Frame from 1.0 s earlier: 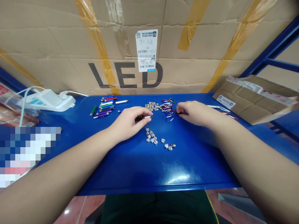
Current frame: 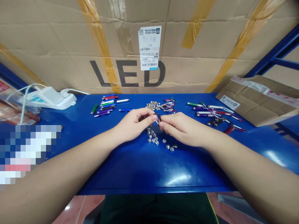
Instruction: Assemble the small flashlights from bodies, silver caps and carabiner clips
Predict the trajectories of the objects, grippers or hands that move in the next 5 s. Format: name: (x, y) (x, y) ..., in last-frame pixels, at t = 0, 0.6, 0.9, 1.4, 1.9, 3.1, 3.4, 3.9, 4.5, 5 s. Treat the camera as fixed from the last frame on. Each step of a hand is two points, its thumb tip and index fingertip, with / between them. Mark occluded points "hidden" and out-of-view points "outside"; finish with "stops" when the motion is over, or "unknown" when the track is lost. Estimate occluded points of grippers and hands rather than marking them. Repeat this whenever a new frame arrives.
black flashlight body: (148, 118) (149, 116) (150, 116) (150, 116) (182, 108) (197, 116) stops
black carabiner clip: (158, 119) (159, 111) (159, 112) (159, 117) (192, 94) hidden hidden hidden hidden hidden
purple flashlight body: (102, 114) (102, 114) (102, 114) (102, 114) (102, 114) (106, 112) (110, 116) (127, 115) (142, 116) (150, 116)
left hand: (160, 116)/(155, 123) (158, 117)/(153, 114) (159, 117)/(154, 116) (157, 118)/(154, 116) (156, 124)/(157, 117) (100, 117)/(106, 113) (107, 121)/(111, 117) (130, 120)/(135, 119) (143, 116)/(139, 112) (150, 123)/(152, 113)
right hand: (159, 124)/(167, 132) (161, 113)/(168, 122) (159, 116)/(165, 124) (161, 122)/(172, 129) (193, 88)/(196, 92) (187, 108)/(191, 105) (178, 110)/(181, 108) (170, 111)/(167, 107) (161, 119)/(158, 121) (161, 115)/(162, 118)

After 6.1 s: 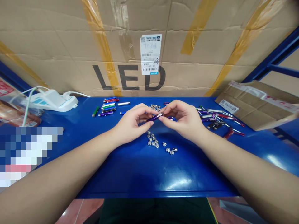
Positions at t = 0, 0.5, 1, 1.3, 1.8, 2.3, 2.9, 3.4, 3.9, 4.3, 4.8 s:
purple flashlight body: (155, 117) (153, 116) (152, 116) (151, 116) (149, 117) (152, 119) (155, 121) (161, 118) (162, 118) (160, 119) (156, 119)
left hand: (154, 123)/(158, 116) (147, 115)/(156, 116) (147, 117)/(153, 120) (145, 121)/(150, 122) (147, 116)/(148, 113) (152, 119)/(152, 116) (155, 124)/(156, 115) (141, 118)/(144, 113) (142, 121)/(141, 122) (138, 121)/(142, 122) (156, 120)/(157, 118)
right hand: (159, 119)/(165, 115) (157, 120)/(155, 116) (156, 125)/(155, 120) (156, 126)/(155, 121) (156, 123)/(154, 116) (156, 123)/(158, 119) (155, 127)/(157, 117) (159, 121)/(163, 117) (160, 121)/(163, 118) (159, 123)/(161, 120) (156, 123)/(156, 122)

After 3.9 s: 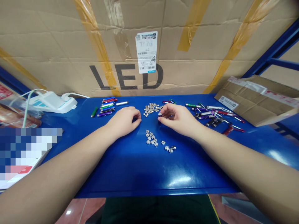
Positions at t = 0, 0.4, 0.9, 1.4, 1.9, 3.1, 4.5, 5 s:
purple flashlight body: (160, 117) (158, 118) (154, 118) (154, 120) (154, 119) (164, 111) (155, 117) (155, 118)
left hand: (140, 120)/(140, 121) (136, 120)/(140, 121) (153, 119)/(155, 117) (158, 123)/(152, 118) (157, 123)/(151, 119) (140, 116)/(143, 114) (152, 117)/(151, 115) (150, 117)/(153, 120)
right hand: (158, 119)/(161, 116) (157, 121)/(159, 118) (154, 122)/(154, 120) (154, 123)/(157, 120) (154, 123)/(157, 119) (162, 109)/(163, 101) (155, 124)/(155, 111) (156, 124)/(158, 114)

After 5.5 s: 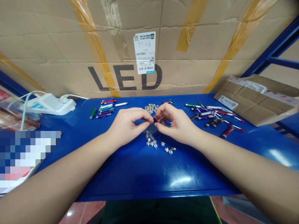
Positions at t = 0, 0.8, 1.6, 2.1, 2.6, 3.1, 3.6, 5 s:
purple flashlight body: (155, 119) (151, 119) (141, 121) (145, 122) stops
silver end cap: hidden hidden (154, 135) (156, 121) stops
left hand: (149, 120)/(152, 123) (155, 121)/(156, 116) (151, 116)/(145, 114) (157, 124)/(154, 118) (158, 126)/(152, 119) (156, 124)/(150, 123) (157, 124)/(153, 124) (156, 124)/(153, 125)
right hand: (156, 125)/(158, 118) (153, 125)/(160, 112) (158, 134)/(156, 137) (158, 122)/(158, 121) (157, 122)/(157, 124) (158, 123)/(156, 126) stops

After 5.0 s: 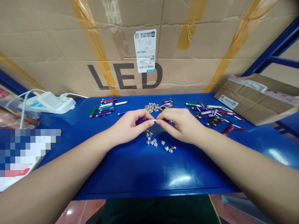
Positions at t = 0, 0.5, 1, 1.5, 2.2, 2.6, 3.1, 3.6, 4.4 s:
purple flashlight body: (145, 121) (147, 122) (148, 122) (146, 122) (148, 123) (147, 122) (151, 128) (148, 127) (151, 125)
silver end cap: (155, 121) (155, 121) (156, 121) (156, 122) (156, 122) (156, 121) (157, 128) (157, 128) (157, 124)
left hand: (156, 123)/(153, 124) (155, 124)/(154, 123) (155, 124)/(154, 124) (157, 123)/(151, 127) (156, 125)/(152, 125) (155, 124)/(152, 124) (158, 133)/(153, 133) (159, 129)/(152, 132) (156, 127)/(151, 129)
right hand: (157, 121)/(158, 126) (154, 120)/(161, 128) (155, 117)/(163, 128) (157, 124)/(163, 132) (156, 120)/(160, 128) (157, 122)/(158, 127) (156, 129)/(162, 133) (158, 129)/(163, 134) (156, 127)/(163, 134)

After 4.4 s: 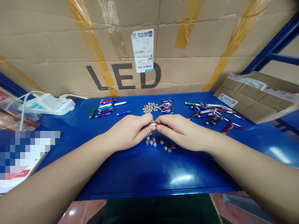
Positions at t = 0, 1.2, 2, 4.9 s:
purple flashlight body: (150, 125) (153, 132) (148, 126) hidden
silver end cap: (156, 124) (158, 131) (158, 125) hidden
left hand: (155, 127)/(150, 129) (156, 134)/(147, 137) (157, 129)/(151, 131) (141, 116)/(139, 118)
right hand: (155, 127)/(162, 134) (154, 127)/(167, 137) (158, 128)/(166, 135) unknown

